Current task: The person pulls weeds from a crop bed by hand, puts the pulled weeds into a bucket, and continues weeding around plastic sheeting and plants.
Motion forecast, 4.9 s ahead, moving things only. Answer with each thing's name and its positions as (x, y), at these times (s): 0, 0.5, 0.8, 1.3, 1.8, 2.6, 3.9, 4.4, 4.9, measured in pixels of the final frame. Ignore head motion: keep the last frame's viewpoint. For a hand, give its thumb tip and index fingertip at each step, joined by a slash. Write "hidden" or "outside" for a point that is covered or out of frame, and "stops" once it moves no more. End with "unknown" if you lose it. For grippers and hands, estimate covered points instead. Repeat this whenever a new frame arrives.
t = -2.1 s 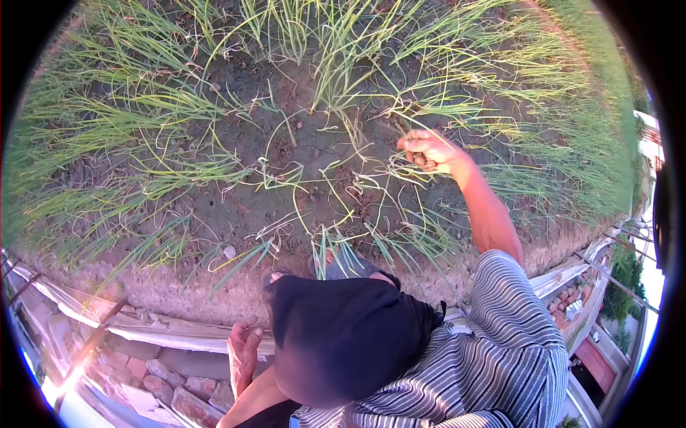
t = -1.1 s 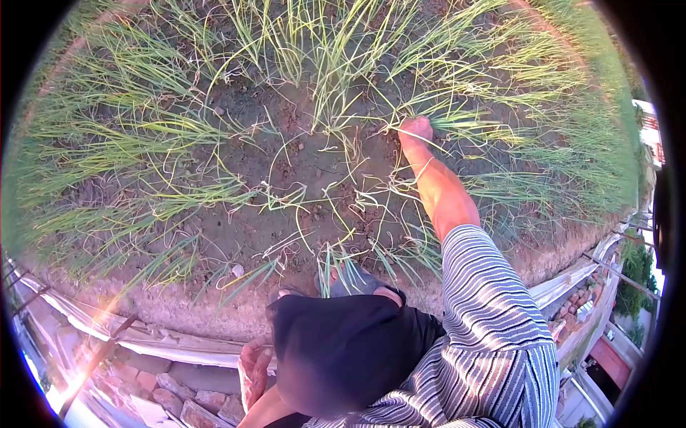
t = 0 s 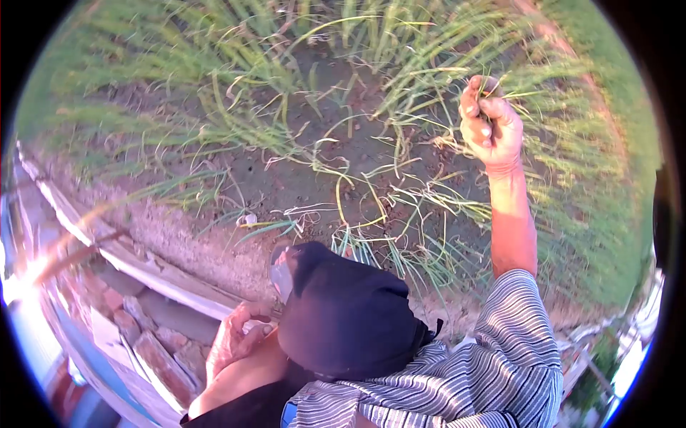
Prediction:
small bunch of green weeds: (482, 102) (351, 65) (326, 54) hidden hidden hidden hidden (320, 72) hidden
left hand: (267, 326)/(264, 306) (243, 331)/(244, 318) (233, 329)/(234, 320) (231, 324)/(233, 315) (232, 325)/(234, 316) (230, 324)/(235, 315) (226, 318)/(230, 310) (233, 320)/(237, 310) (233, 320)/(235, 309)
right hand: (487, 100)/(476, 88) (344, 71)/(345, 70) (320, 55)/(323, 47) (305, 84)/(300, 80) (298, 65)/(298, 61) (301, 53)/(304, 56) (266, 63)/(266, 64) (320, 66)/(320, 71) (274, 118)/(268, 110)

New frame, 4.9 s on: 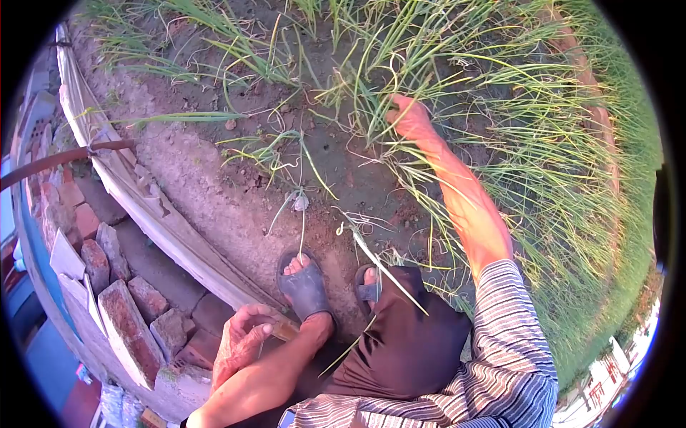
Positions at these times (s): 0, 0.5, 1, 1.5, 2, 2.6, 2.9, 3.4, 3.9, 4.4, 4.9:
small bunch of green weeds: hidden hidden hidden hidden hidden hidden hidden hidden (366, 30) (318, 86) (295, 118)
left hand: (273, 330)/(270, 313) (262, 318)/(259, 306) (263, 314)/(260, 303) stops
right hand: (388, 114)/(384, 101) (384, 116)/(380, 103) (378, 84)/(380, 77) (362, 80)/(366, 78) (344, 69)/(350, 72) (345, 76)/(348, 79) (353, 87)/(355, 81) (343, 93)/(346, 91) outside/(348, 3) (348, 189)/(358, 186) (289, 126)/(294, 115)

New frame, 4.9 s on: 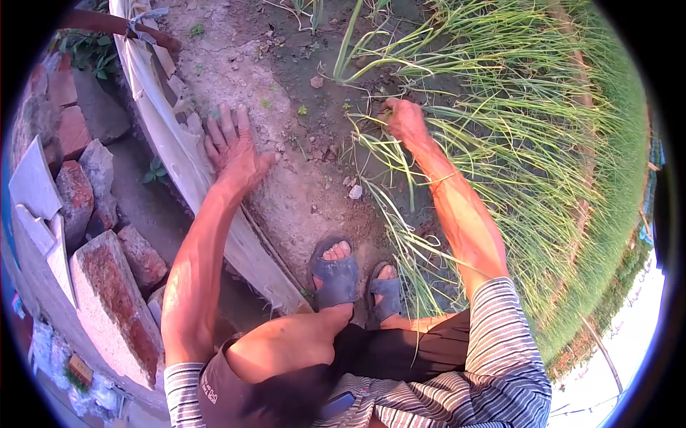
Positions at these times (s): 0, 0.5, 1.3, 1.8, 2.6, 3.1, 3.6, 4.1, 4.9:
small bunch of green weeds: (386, 111) (383, 96) (360, 104) (346, 109) (367, 59) (365, 101) (363, 145) (360, 188) (337, 158)
right hand: (377, 116)/(384, 108) (383, 90)/(382, 85) (366, 114)/(373, 103) (345, 109)/(350, 104) (360, 64)/(366, 57) (351, 63)/(351, 70) (399, 203)/(403, 206) (348, 191)/(359, 191) (333, 165)/(337, 163)

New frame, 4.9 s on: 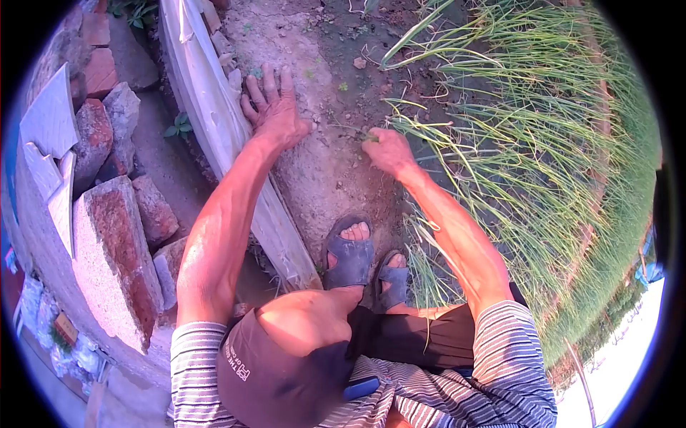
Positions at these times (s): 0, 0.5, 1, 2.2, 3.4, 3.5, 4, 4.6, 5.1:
small bunch of green weeds: (370, 138) (343, 86) (320, 63) (349, 22) (342, 151) (334, 189) (339, 236) outside hidden
right hand: (365, 144)/(369, 144) (340, 89)/(345, 83) (316, 62)/(322, 56) (345, 25)/(349, 23) (341, 148)/(344, 131) (348, 165)/(349, 155) (272, 260)/(294, 146) (293, 231)/(272, 187) (305, 227)/(290, 192)

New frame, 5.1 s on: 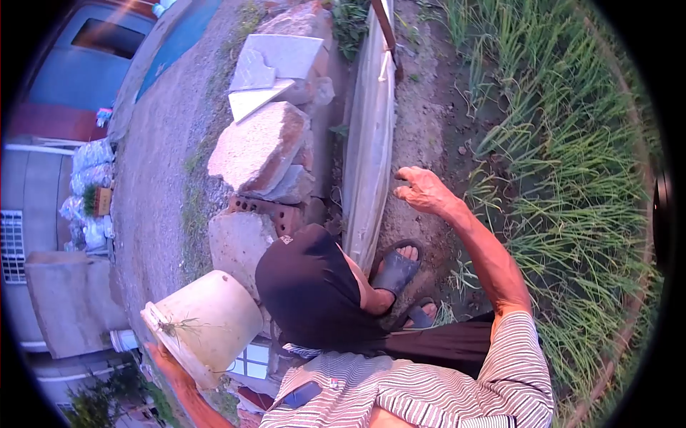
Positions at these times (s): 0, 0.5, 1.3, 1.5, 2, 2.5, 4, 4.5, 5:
white bucket with yellow interior: (204, 324) (199, 314) (150, 145) (146, 143) (152, 113) (328, 115) (607, 170) (586, 53) outside
left hand: (147, 343)/(167, 324) (176, 309)/(168, 295) (134, 153)/(128, 140) (134, 150)/(130, 135) (112, 130)/(113, 114) unknown
right hand: (398, 191)/(399, 175) (433, 205)/(433, 196) (490, 199)/(491, 191) (523, 287)/(526, 279) (523, 350)/(524, 333) unknown

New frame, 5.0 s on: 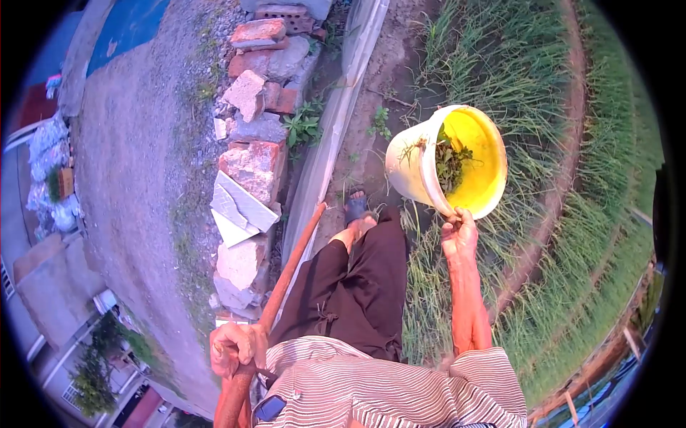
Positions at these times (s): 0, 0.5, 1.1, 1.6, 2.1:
white bucket with yellow interior: (448, 163) (402, 51) outside outside hidden
left hand: (208, 346)/(244, 359) (199, 325)/(217, 331) (219, 357)/(224, 358) (237, 370)/(237, 370) (302, 312)/(315, 319)
right hand: (461, 207)/(457, 208) (431, 83)/(431, 85) outside outside (323, 14)/(325, 21)

